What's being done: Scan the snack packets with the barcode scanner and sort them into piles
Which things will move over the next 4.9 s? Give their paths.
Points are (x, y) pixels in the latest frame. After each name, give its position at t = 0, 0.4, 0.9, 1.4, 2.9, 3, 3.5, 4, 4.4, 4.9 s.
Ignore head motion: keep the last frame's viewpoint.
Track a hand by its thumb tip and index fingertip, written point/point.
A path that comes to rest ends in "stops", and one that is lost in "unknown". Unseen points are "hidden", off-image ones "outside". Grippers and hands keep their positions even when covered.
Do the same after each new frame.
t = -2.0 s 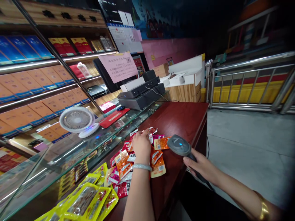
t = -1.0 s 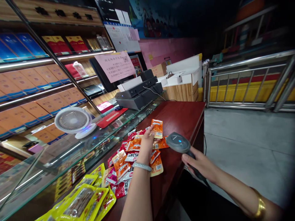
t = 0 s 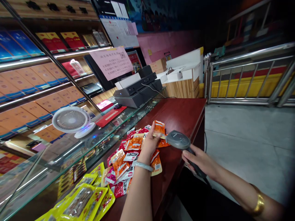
gray barcode scanner: (183, 145) (184, 143) (169, 131) (167, 138) (183, 136) (181, 138) (173, 138) (172, 136) stops
orange snack packet: (159, 130) (165, 121) stops
orange snack packet: (163, 142) (163, 142) (161, 142) (150, 132) (160, 124) (160, 124) (160, 124) (160, 124) hidden hidden
pink snack packet: hidden hidden hidden hidden (155, 137) (156, 133) (151, 124) (151, 124) (162, 120) (162, 120)
red and white snack packet: (145, 130) (145, 130) (145, 130) (145, 130) (145, 130) (145, 130) (146, 129) (146, 129) (147, 129) (148, 122)
left hand: (159, 133)/(154, 124) (158, 141)/(153, 135) (157, 140)/(152, 139) (146, 132)/(146, 133) (153, 142)/(149, 135) (153, 137)/(149, 134) (148, 126)/(148, 128) (152, 128)/(149, 125) (147, 130)/(144, 127) (147, 121)/(146, 122)
right hand: (182, 151)/(183, 155) (183, 147)/(183, 151) (164, 130)/(164, 132) (164, 140)/(167, 143) (182, 138)/(185, 145) (179, 139)/(183, 146) (170, 142)/(175, 147) (170, 137)/(172, 142) (172, 135)/(171, 140) (172, 136)/(173, 142)

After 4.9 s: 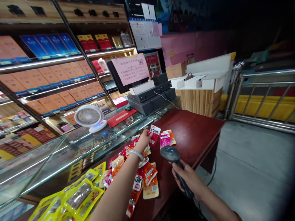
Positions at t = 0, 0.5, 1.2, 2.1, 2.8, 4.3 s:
gray barcode scanner: (174, 161) (176, 160) (185, 157) (167, 168) (183, 171) (161, 172)
red and white snack packet: (153, 134) (163, 136) (175, 134) stops
orange snack packet: hidden hidden (142, 151) (146, 154) (161, 136) (160, 136)
orange snack packet: hidden hidden hidden hidden (133, 154) (141, 156)
left hand: (153, 133)/(151, 133) (164, 144)/(158, 134) (174, 140)/(165, 129) (144, 158)/(142, 151) (159, 145)/(159, 136) (135, 156)/(130, 151)
right hand: (172, 162)/(174, 167) (174, 162)/(174, 166) (182, 162)/(184, 167) (164, 173)/(167, 177) (180, 177)/(184, 183) (157, 177)/(163, 181)

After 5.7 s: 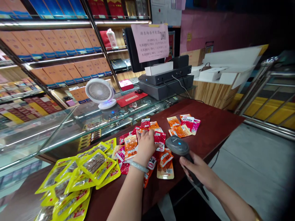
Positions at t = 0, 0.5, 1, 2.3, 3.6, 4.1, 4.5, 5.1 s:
gray barcode scanner: (182, 153) (183, 150) (188, 148) (191, 157) (182, 146) (191, 142) (188, 143) (189, 144)
red and white snack packet: (159, 141) (159, 141) (165, 137) (182, 124) stops
orange snack packet: (165, 158) (165, 158) (165, 158) (165, 158) (167, 125) (177, 115) stops
orange snack packet: (155, 127) (155, 127) (155, 127) (155, 127) (155, 127) (155, 127) (158, 128) (165, 126)
left hand: (160, 143)/(154, 134) (162, 145)/(156, 143) (160, 140)/(157, 137) (163, 148)/(157, 142) (156, 122)/(157, 122) (155, 123)/(153, 120) (157, 134)/(151, 123) (159, 124)/(156, 120)
right hand: (179, 157)/(181, 159) (180, 153)/(183, 158) (185, 152)/(187, 158) (189, 161)/(190, 164) (180, 149)/(178, 150) (189, 144)/(190, 149) (186, 145)/(187, 150) (187, 147)/(188, 151)

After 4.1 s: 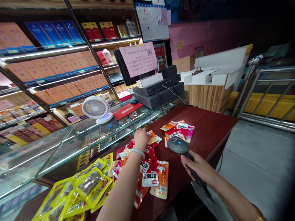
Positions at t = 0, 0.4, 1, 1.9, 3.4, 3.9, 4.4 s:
orange snack packet: (153, 138) (154, 138) (157, 137) (166, 136) (166, 136) hidden hidden
red and white snack packet: hidden hidden hidden (154, 132) (171, 132) hidden hidden
red and white snack packet: hidden hidden hidden hidden (147, 127) (162, 127) (180, 127)
left hand: (150, 134)/(148, 131) (153, 145)/(148, 134) (153, 135)/(150, 131) (155, 132)/(150, 129) (146, 128)/(143, 129) unknown
right hand: (180, 155)/(183, 160) (177, 156)/(180, 161) (179, 158)/(182, 162) (180, 158)/(183, 161) (175, 157)/(177, 159) (179, 155)/(180, 158) (187, 156)/(188, 160)

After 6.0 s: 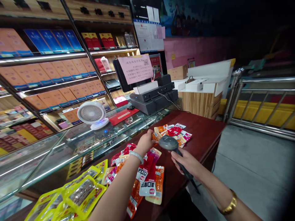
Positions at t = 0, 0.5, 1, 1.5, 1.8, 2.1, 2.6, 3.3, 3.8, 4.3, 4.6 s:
gray barcode scanner: (173, 150) (184, 156) (180, 160) (178, 159) (176, 158) (179, 158) (185, 165) (180, 176) (180, 169) (188, 171) (185, 184)
pink snack packet: (155, 154) (155, 154) (156, 154) (155, 146) (156, 146) (158, 134) (166, 145) stops
red and white snack packet: hidden hidden hidden hidden hidden hidden hidden (151, 161) (157, 150) (174, 136) (174, 136)
left hand: (155, 142)/(153, 134) (161, 142)/(158, 137) (156, 156)/(148, 150) (156, 146)/(152, 142) (157, 146)/(154, 141) (161, 134)/(155, 130) (159, 154)/(153, 141) (153, 167)/(146, 161) (157, 150)/(152, 145) (155, 167)/(150, 158) (151, 185)/(144, 171)
right hand: (171, 151)/(174, 156) (181, 158)/(184, 162) (178, 163)/(181, 168) (176, 162)/(178, 167) (174, 161)/(177, 165) (177, 161)/(180, 166) (182, 171)/(186, 175) (177, 183)/(178, 182) (179, 175)/(180, 176) (185, 178)/(187, 179) (185, 194)/(186, 194)

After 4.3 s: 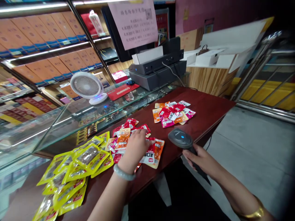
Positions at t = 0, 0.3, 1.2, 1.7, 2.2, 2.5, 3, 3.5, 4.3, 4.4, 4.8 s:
gray barcode scanner: (186, 145) (182, 155) (180, 149) (185, 145) (184, 154) (178, 159) (182, 146) (177, 148) (168, 140) (168, 139) (170, 135)
red and white snack packet: (149, 153) (148, 150) (152, 131) (169, 113) (169, 113) (169, 113) hidden hidden hidden hidden hidden
orange snack packet: (156, 153) (156, 153) (156, 153) (156, 153) (155, 143) (155, 138) (163, 117) (169, 110) stops
red and white snack packet: (145, 130) (145, 130) (145, 130) (145, 130) (145, 130) (145, 130) (145, 130) (145, 131) (145, 131) (145, 130) (150, 115)
left hand: (153, 140)/(149, 132) (149, 155)/(142, 143) (152, 133)/(147, 129) (160, 126)/(156, 120) (153, 143)/(151, 141) (147, 135)/(148, 136) (158, 117)/(157, 117) (150, 128)/(149, 122) (139, 130)/(141, 126) (139, 129)/(142, 125) (149, 113)/(149, 113)
right hand: (182, 151)/(183, 151) (180, 163)/(181, 163) (178, 155)/(181, 157) (182, 151)/(181, 151) (183, 161)/(181, 159) (179, 169)/(178, 167) (181, 153)/(184, 157) (175, 154)/(177, 156) (165, 144)/(169, 148) (165, 144)/(169, 147) (167, 139)/(170, 143)

